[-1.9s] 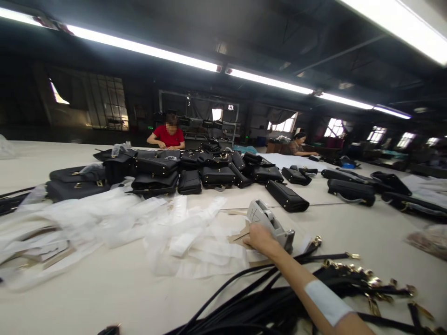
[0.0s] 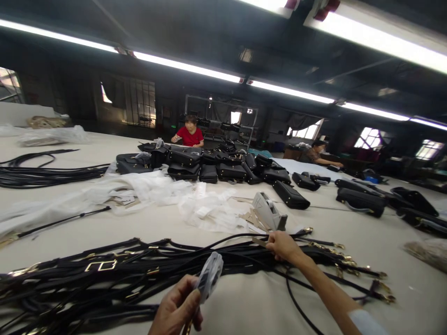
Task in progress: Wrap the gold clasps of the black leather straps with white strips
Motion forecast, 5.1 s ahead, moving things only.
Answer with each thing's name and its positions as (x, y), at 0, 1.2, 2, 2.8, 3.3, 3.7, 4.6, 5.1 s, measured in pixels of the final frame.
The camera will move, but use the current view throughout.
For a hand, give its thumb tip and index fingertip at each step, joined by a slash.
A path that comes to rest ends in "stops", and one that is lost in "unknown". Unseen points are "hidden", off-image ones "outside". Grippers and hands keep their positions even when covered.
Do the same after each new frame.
coiled black strap in white sleeve: hidden (182, 284) (182, 286) (190, 285) (206, 300) (206, 296) (201, 320) (206, 326)
brown cardboard strip: (260, 236) (238, 293) (242, 300) (236, 315) (194, 292) (195, 297) (213, 329) (212, 327)
right hand: (261, 239)/(265, 244) outside (256, 314)/(251, 299) (240, 320)/(240, 330) (200, 314)/(192, 323) (207, 328)/(210, 317) outside/(212, 317) outside/(213, 332)

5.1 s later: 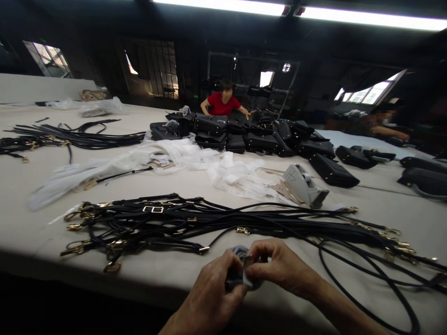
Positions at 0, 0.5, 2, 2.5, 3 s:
coiled black strap in white sleeve: (241, 264) (240, 259) hidden hidden (248, 229)
left hand: (236, 287)/(240, 280) (240, 268)/(236, 275) unknown
right hand: (248, 275)/(248, 271) (240, 263)/(246, 263) (317, 180)/(316, 182) (320, 197)/(318, 198) (308, 199)/(310, 206)

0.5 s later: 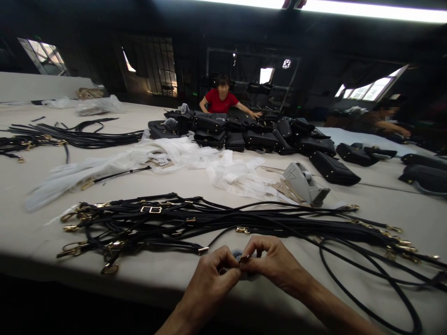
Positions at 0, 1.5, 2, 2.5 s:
coiled black strap in white sleeve: (240, 260) hidden hidden (248, 229)
right hand: (240, 264)/(246, 263) (318, 178)/(317, 180) (321, 195)/(319, 196) (310, 198)/(311, 205)

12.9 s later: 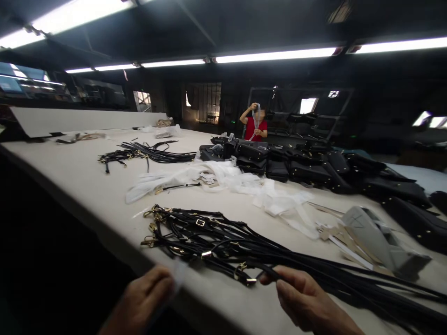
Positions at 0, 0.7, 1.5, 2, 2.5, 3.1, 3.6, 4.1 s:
black leather strap with gold clasps: (279, 277) (263, 291) (262, 272) (261, 250) (252, 265) (241, 284) (242, 297) (242, 325)
long translucent white sleeve: (175, 279) (247, 309) (241, 288) (225, 275) (226, 283) (225, 300) (216, 298) (232, 327)
left hand: (193, 276)/(194, 291) (243, 288)/(239, 294) (240, 280)/(235, 299) (218, 266)/(217, 291) (217, 272)/(222, 296) (220, 292)/(227, 305) (216, 295)/(212, 304) (227, 332)/(230, 328)
right hand: (272, 278)/(259, 283) (248, 321)/(243, 293) (246, 281)/(259, 293) (262, 243)/(262, 275) unknown

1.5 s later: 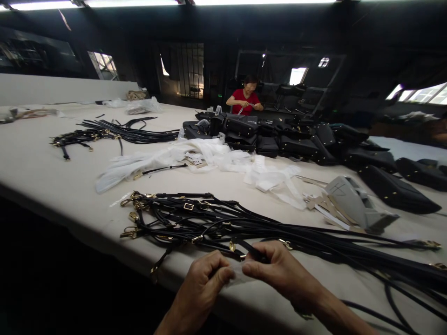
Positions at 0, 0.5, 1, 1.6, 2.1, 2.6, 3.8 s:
black leather strap with gold clasps: (257, 254) (256, 235) (247, 251) (236, 270) (236, 280) (237, 305) (247, 299)
long translucent white sleeve: (235, 273) (218, 259) (219, 267) (219, 288) (209, 284) (227, 309) (236, 309)
left hand: (234, 265)/(229, 283) (209, 252)/(210, 275) (209, 259)/(216, 279) (212, 283)/(222, 289) (209, 282)/(206, 289) (222, 315)/(226, 308) (234, 316)/(236, 302)
right hand: (241, 267)/(255, 275) (258, 229)/(258, 259) unknown

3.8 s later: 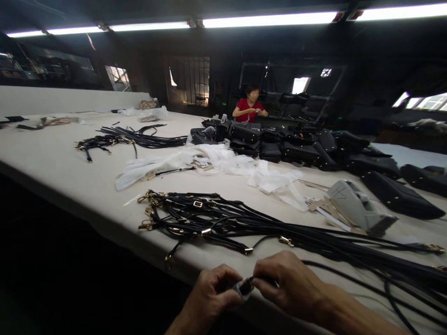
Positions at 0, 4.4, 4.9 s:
black leather strap with gold clasps: (251, 283) (296, 207) (219, 175)
long translucent white sleeve: (241, 291) (292, 209) (217, 175)
right hand: (257, 285)/(262, 294) (349, 175)/(350, 183) (361, 164)/(360, 167)

